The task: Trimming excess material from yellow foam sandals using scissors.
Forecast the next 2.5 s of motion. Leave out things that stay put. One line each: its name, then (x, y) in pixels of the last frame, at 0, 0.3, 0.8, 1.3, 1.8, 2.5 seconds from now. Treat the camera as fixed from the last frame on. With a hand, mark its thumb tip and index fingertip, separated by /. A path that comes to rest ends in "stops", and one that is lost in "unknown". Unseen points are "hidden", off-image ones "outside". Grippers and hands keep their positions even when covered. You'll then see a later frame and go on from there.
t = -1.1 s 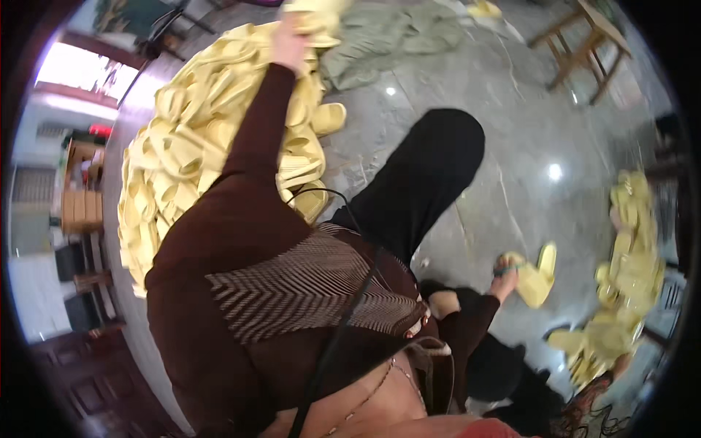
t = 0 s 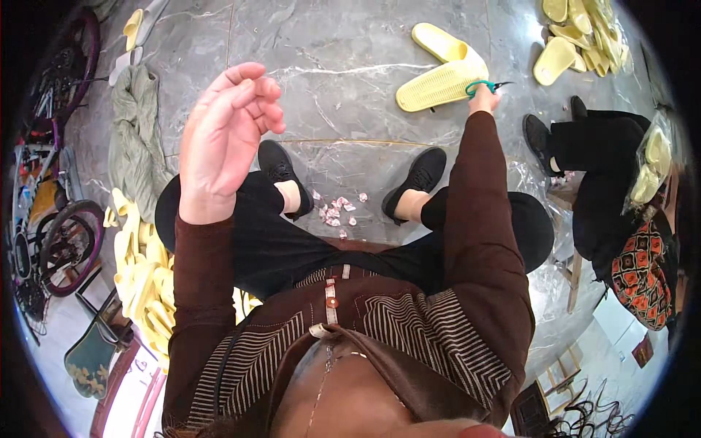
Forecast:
green-handled scissors: (484, 88) (433, 70) (385, 121) (381, 152) (349, 185) (360, 147)
yellow foam sandal: (440, 85) (385, 83) (339, 155) (344, 142) (336, 137) (340, 127)
yellow foam sandal: (442, 45) (422, 41) (368, 103) (314, 174) (297, 174) (303, 177)
left hand: (240, 87)/(258, 73) (282, 69)/(294, 64) (327, 114)/(342, 123) (332, 152)/(330, 150) (308, 151)/(307, 148) (321, 150)/(319, 149)
right hand: (474, 78)/(481, 80) (422, 70)/(429, 59) (366, 137)/(371, 101) (362, 152)/(363, 147) (336, 183)/(337, 186) (343, 145)/(344, 144)

